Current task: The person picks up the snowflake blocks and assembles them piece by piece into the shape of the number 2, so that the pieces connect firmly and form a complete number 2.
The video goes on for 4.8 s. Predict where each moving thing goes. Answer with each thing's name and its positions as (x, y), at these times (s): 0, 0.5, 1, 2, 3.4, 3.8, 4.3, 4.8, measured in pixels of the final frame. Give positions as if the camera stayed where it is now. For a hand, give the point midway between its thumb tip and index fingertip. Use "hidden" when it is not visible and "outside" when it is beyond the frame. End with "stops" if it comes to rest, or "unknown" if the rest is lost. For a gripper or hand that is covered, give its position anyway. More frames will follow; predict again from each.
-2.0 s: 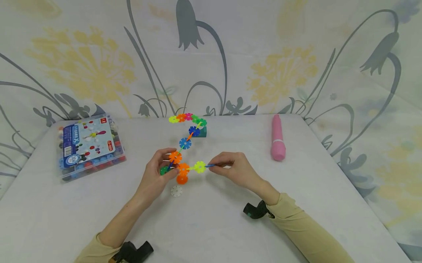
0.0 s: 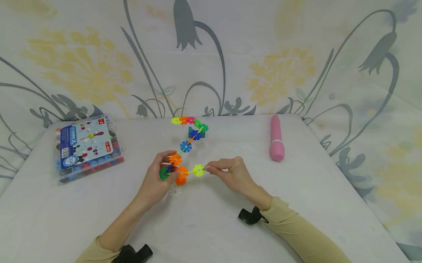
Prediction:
multicolored snowflake block chain: (186, 147) (187, 148) (177, 160) (166, 178) stops
orange snowflake block: (181, 180) (181, 180) (181, 180) (181, 180) (181, 180) (181, 180) (198, 193) (196, 197)
left hand: (180, 162) (181, 164) (171, 174) (161, 188) (180, 201) stops
right hand: (208, 169) (208, 171) (199, 181) (188, 201) (190, 187) (184, 181) (199, 189) (199, 192)

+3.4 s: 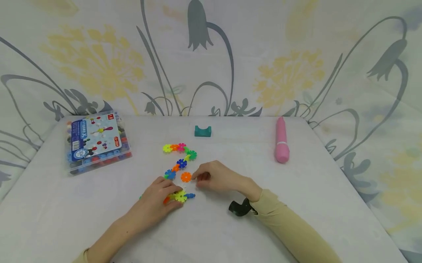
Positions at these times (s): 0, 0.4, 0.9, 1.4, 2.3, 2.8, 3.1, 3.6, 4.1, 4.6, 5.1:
orange snowflake block: (186, 177) (187, 177) (203, 191) (201, 194) (198, 197) (199, 198) (199, 199) (199, 199) (199, 199) (202, 197) (204, 196)
white snowflake block: (181, 187) (181, 187) (181, 187) (181, 187) (181, 187) (181, 187) (181, 187) (181, 187) (188, 183) (212, 191) (215, 194)
right hand: (195, 184) (189, 178) (204, 187) (204, 190) (202, 194) (201, 195) (203, 190) (183, 186) (192, 183) (215, 191) (218, 195)

